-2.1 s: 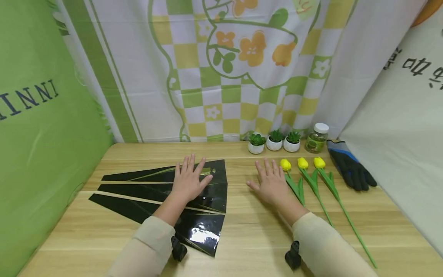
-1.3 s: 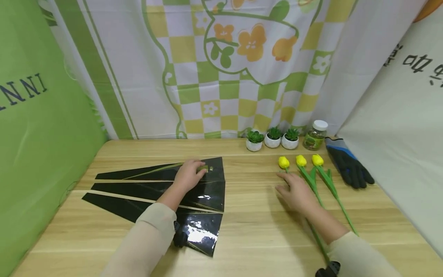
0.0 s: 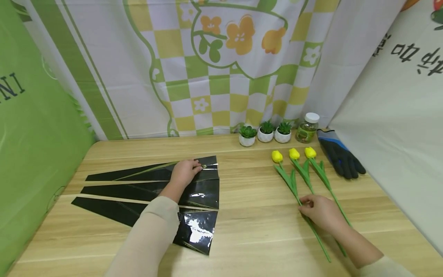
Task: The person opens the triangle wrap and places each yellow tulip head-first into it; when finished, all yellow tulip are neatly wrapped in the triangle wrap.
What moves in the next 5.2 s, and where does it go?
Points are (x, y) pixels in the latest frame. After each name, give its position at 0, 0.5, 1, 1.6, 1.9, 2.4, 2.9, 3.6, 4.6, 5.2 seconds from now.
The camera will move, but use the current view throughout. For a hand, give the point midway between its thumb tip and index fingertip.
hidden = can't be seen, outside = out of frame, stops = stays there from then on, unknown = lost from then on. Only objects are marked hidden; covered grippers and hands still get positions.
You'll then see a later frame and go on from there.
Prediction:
yellow tulip: (296, 195) (293, 187) (273, 157) (268, 155) (259, 158) (244, 162) (240, 165) (240, 168) (245, 168) (239, 169)
right hand: (301, 204) (296, 190) (270, 165) (263, 156) (252, 159) (239, 165) (236, 167) (245, 165) (254, 163) (251, 166)

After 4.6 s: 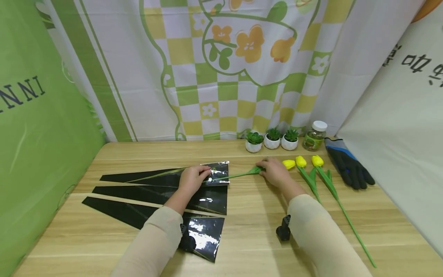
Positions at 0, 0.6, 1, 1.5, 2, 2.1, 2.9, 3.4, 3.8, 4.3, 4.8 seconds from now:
yellow tulip: (251, 173) (245, 174) (233, 175) (222, 177) (221, 177) (222, 177) (217, 177) (204, 176) (195, 176) (186, 176) (181, 177)
right hand: (260, 168) (257, 172) (245, 173) (235, 176) (252, 167) (258, 166) (262, 170) (248, 170) (239, 170) (232, 171) (228, 172)

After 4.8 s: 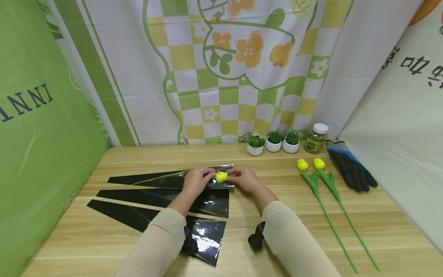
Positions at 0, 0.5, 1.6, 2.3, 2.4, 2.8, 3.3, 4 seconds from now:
yellow tulip: (183, 180) (184, 181) (184, 175) (183, 169) stops
yellow tulip: (321, 203) (321, 203) (321, 203) (321, 203) (321, 203) (322, 204) (310, 199) (280, 177)
black triangular flower wrap: (179, 179) (179, 180) (180, 174) (179, 168) stops
left hand: (219, 172) (221, 174) (222, 171) (219, 165) (219, 164) (217, 165) (215, 179) (219, 197)
right hand: (230, 175) (229, 176) (297, 192) (323, 205) (323, 205) (323, 204) (310, 198) (281, 178)

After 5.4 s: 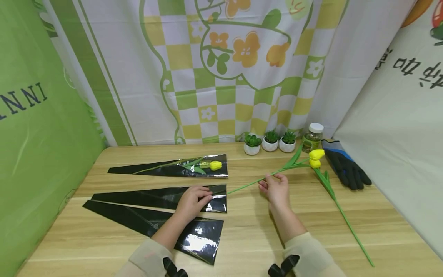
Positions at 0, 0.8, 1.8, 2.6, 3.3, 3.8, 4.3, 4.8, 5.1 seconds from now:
yellow tulip: (273, 175) (273, 174) (272, 174) (252, 181) (244, 185) (241, 191) stops
right hand: (272, 174) (273, 174) (271, 174) (248, 182) (240, 187) (243, 194) (252, 185) (261, 187) (260, 190)

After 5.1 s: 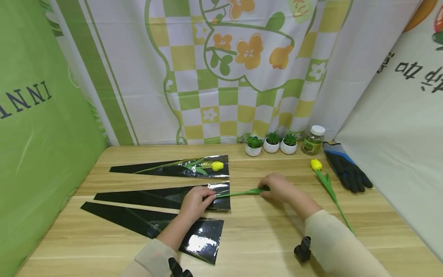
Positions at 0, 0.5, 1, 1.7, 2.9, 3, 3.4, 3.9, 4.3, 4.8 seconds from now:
yellow tulip: (242, 192) (225, 195) (220, 197) (221, 197) (194, 195) (191, 195) (183, 195) (178, 196) stops
right hand: (262, 191) (247, 196) (242, 197) (268, 194) (242, 192) (239, 191) (232, 192) (227, 192) (229, 192) (250, 191)

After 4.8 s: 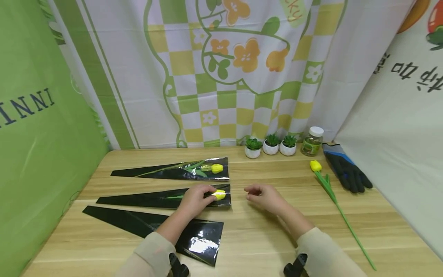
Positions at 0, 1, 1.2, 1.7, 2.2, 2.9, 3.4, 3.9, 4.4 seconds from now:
yellow tulip: (177, 198) (179, 188) stops
yellow tulip: (337, 205) (337, 205) (337, 205) (339, 207) (337, 207) (311, 189) (296, 184) (288, 183) (280, 183)
black triangular flower wrap: (172, 199) (172, 190) stops
black triangular flower wrap: (161, 227) (161, 227) (161, 227) (161, 227) (161, 227) (161, 226) (166, 223) (169, 222) (169, 220)
left hand: (220, 194) (220, 184) (220, 184) (219, 184) (214, 191) (215, 233) (223, 224) (229, 218) (228, 213)
right hand: (249, 193) (332, 200) (338, 203) (340, 208) (338, 206) (313, 192) (296, 188) (287, 186) (280, 185)

